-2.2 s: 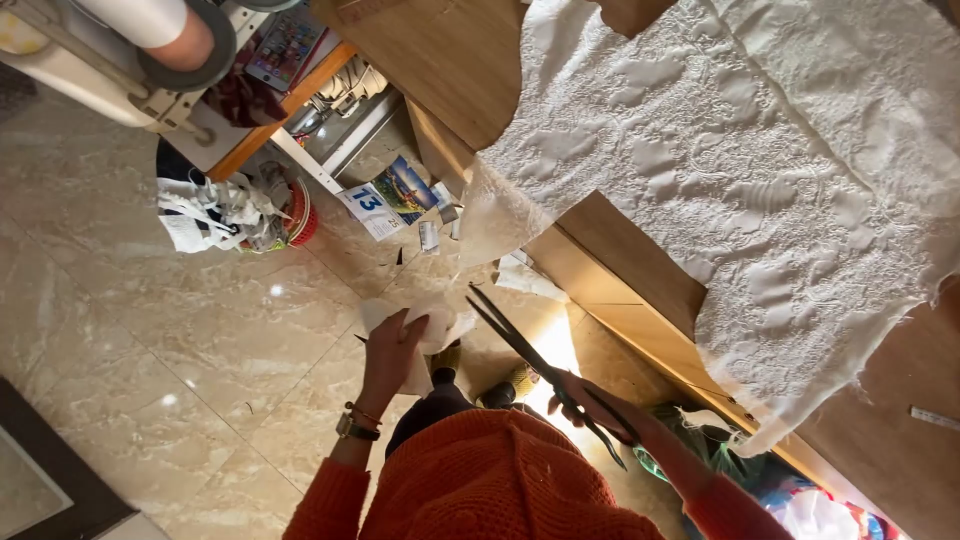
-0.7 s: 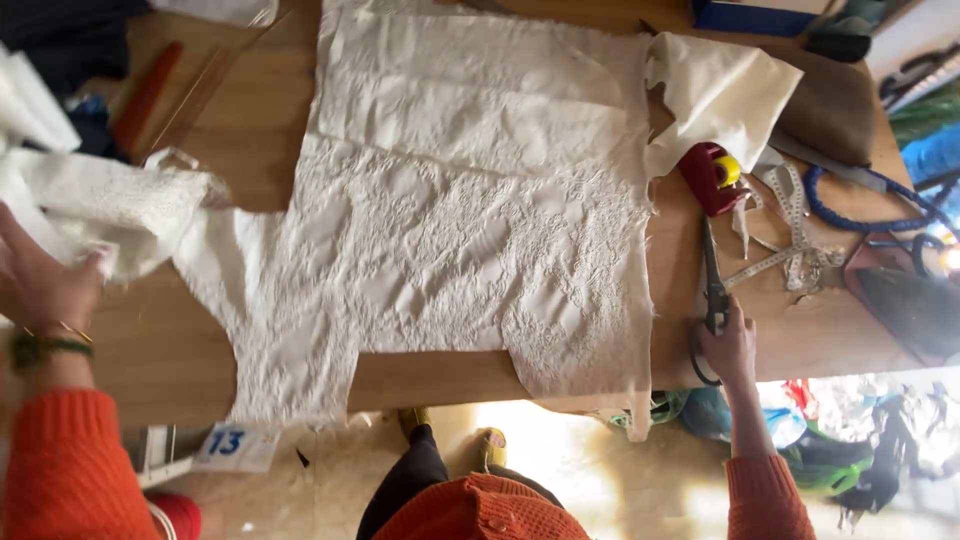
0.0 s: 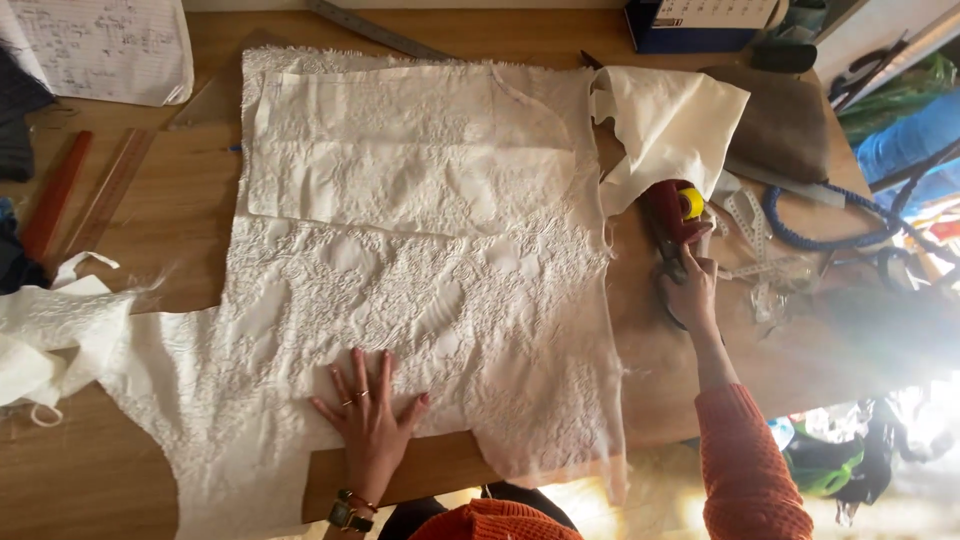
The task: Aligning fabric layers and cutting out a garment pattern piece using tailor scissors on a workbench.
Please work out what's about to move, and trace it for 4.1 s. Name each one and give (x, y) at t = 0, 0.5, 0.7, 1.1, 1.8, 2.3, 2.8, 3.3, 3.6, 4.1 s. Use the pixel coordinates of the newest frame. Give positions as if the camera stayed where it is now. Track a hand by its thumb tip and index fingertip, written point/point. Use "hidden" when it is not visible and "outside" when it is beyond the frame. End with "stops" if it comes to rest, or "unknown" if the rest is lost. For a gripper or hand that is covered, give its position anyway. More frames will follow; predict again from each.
black tailor scissors: (667, 258) (687, 222) (704, 214) (702, 212) (701, 243) stops
large white textured fabric: (420, 293) (421, 286) (416, 290) (428, 287) (438, 280) (437, 272) (430, 289) (438, 288) (451, 281) (451, 281)
crumpled white fabric offcut: (53, 337) (53, 337) (53, 337) (53, 337) (53, 337) (53, 337) (53, 337) outside outside outside
smooth cream fabric scrap: (667, 127) (689, 109) (707, 98) (684, 123) stops
red tape dispenser with yellow roll: (679, 210) (700, 184) (719, 176) (718, 192) stops
white measuring tape: (758, 247) (767, 245) (791, 236) (788, 253) stops
left hand: (425, 398)/(385, 350) (428, 386)/(382, 342) (438, 393)/(392, 346) (363, 366)/(326, 334) (358, 356)/(313, 328) (352, 355)/(312, 325) (188, 410)/(161, 385) (122, 383)/(67, 358) (95, 359)/(59, 358) (65, 331)/(60, 329)
right hand: (661, 276)/(681, 243) (686, 237)/(702, 203) (703, 228)/(722, 193) (699, 228)/(714, 196) (562, 277)/(570, 249) (558, 276)/(570, 247) (532, 357)/(545, 324) stops

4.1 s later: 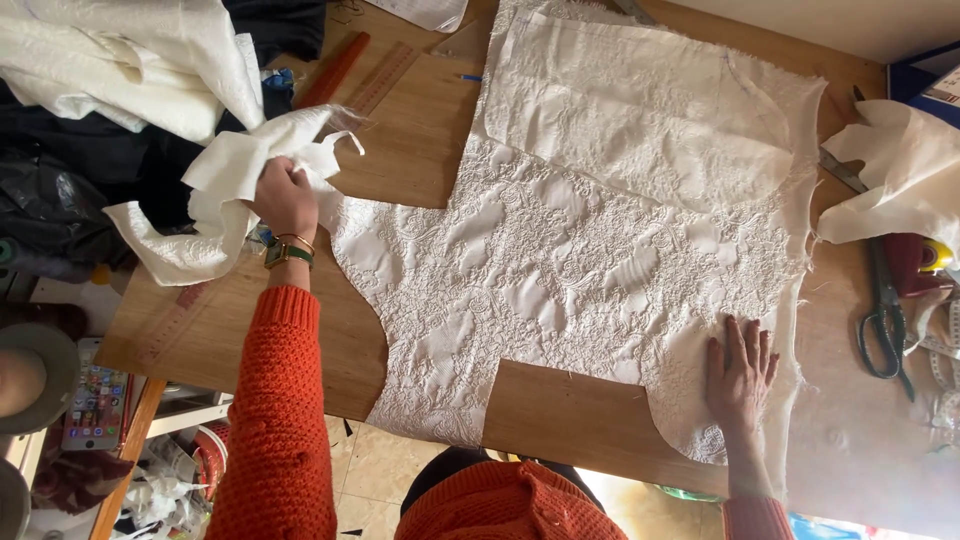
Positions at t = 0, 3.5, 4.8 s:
crumpled white fabric offcut: (233, 187) (285, 212) (285, 212)
clear triangular set square: hidden (494, 260) (475, 295)
left hand: (300, 173)/(296, 170) (440, 353)/(443, 358) (377, 424)/(410, 396)
right hand: (712, 338)/(730, 316) (743, 346)/(740, 344) (518, 292)/(515, 251)

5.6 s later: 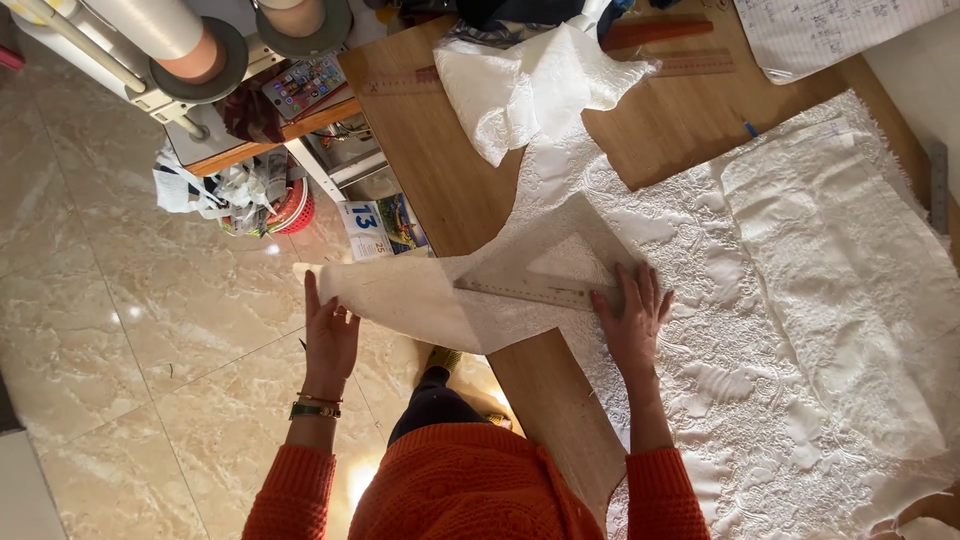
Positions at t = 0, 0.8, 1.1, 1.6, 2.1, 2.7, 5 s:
clear triangular set square: (562, 262) (546, 252) stops
long thin white fabric scrap: (413, 297) (400, 296) (385, 291) (386, 291) (407, 295) (390, 289) (424, 248)
left hand: (336, 297)/(307, 271) (305, 279)/(308, 276) (294, 285)/(299, 277) (301, 272)/(306, 271) (314, 297)/(317, 297) (307, 262)/(318, 249) (417, 299)/(430, 293)
right hand: (589, 293)/(618, 264) (609, 331)/(637, 308) (690, 393)/(730, 379) (692, 396)/(722, 381) (681, 390)/(712, 375) (681, 391)/(710, 378) outside

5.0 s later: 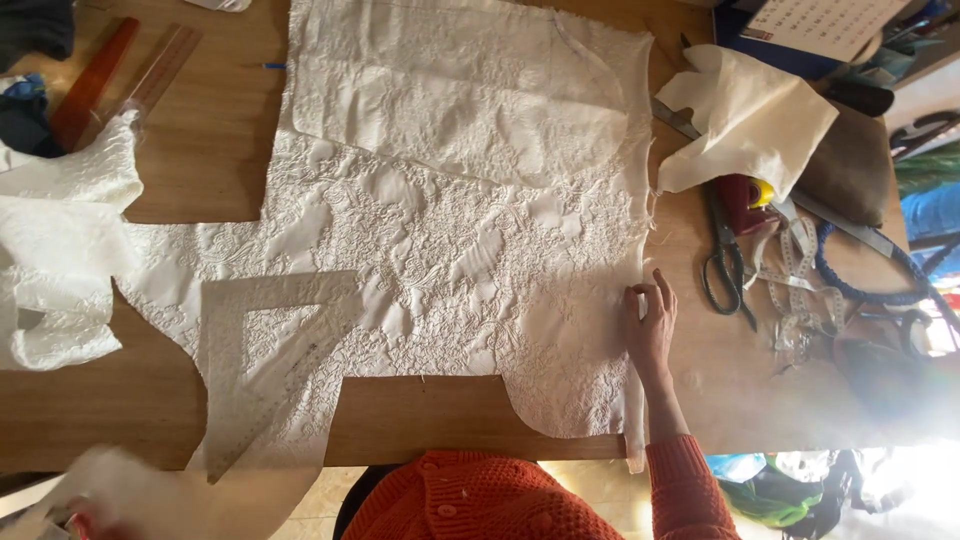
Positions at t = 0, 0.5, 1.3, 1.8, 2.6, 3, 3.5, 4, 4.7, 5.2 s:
white sleeve pattern piece: (458, 90) (458, 90) (458, 90) (458, 90) (454, 91) (460, 88) (458, 91) (457, 89) (471, 178) (478, 214)
long thin white fabric scrap: (150, 495) (238, 405) (215, 388) (208, 385) (207, 390) (210, 389) (228, 386) (231, 381) (177, 413) (182, 412)
left hand: (211, 523)/(210, 509) (336, 389)/(306, 351) (312, 371)/(271, 347) (310, 371)/(275, 343) (312, 374)/(274, 343) (311, 372)/(275, 342) (304, 375)/(257, 351) (222, 425)/(206, 404) (257, 402)/(241, 386) (296, 366)/(280, 351)
right hand: (627, 293)/(633, 293) (600, 247)/(610, 222) (660, 148)/(653, 133) (653, 125)/(651, 131) (617, 115)/(623, 113) (610, 114)/(625, 102) (595, 143)/(612, 121) (550, 166)/(547, 155) (552, 291)/(544, 280) (550, 334)/(540, 323)

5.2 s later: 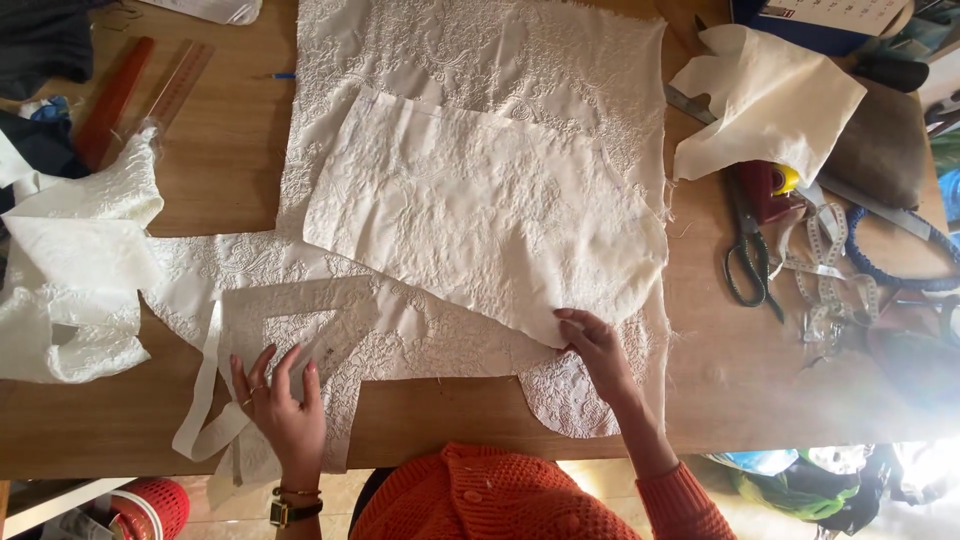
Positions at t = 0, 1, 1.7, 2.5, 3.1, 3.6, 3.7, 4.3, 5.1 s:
white sleeve pattern piece: (487, 210) (490, 216) outside (469, 87) stops
long thin white fabric scrap: (207, 420) (207, 420) (207, 420) (207, 420) (207, 420) (207, 420) (207, 420) (207, 420) (174, 461)
left hand: (314, 367)/(298, 353) (344, 219)/(323, 221) (299, 11)/(287, 8) (320, 116)/(317, 123) (324, 128)/(320, 135) (320, 124)/(302, 118) (312, 130)/(289, 116) (370, 265)/(344, 224) (308, 421)/(269, 387)
right hand: (565, 329)/(555, 318) (622, 284)/(621, 268) (657, 24)/(654, 15) (592, 133)/(591, 124) (590, 148)/(591, 140) (611, 153)/(625, 142) (617, 201)/(635, 180) (672, 362)/(683, 340) (672, 360)/(675, 345)

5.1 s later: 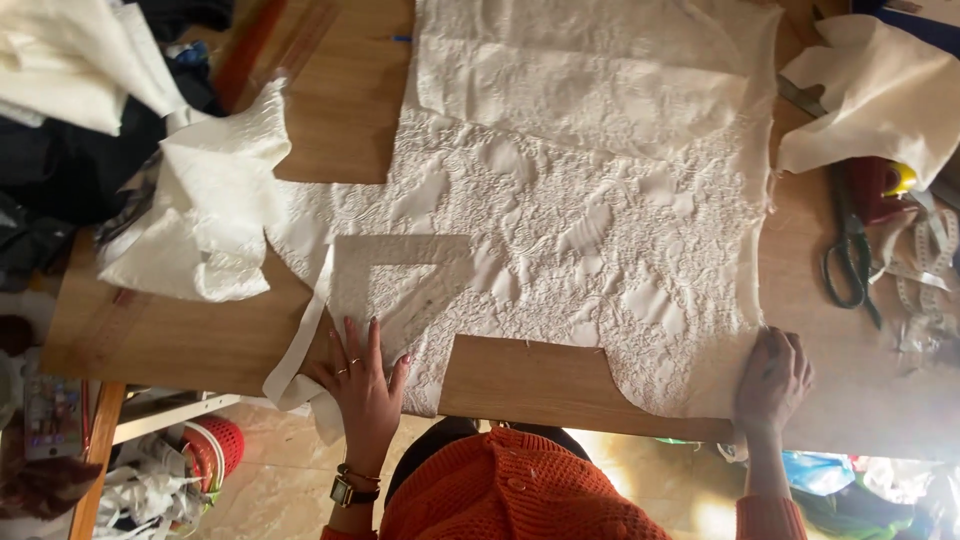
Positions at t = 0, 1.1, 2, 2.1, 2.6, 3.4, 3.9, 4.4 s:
left hand: (406, 359)/(375, 322) (341, 405)/(322, 387) (295, 401)/(318, 381) (296, 401)/(323, 384) (295, 399)/(320, 380) (293, 398)/(318, 378) (293, 399)/(308, 383) (294, 395)/(303, 382)

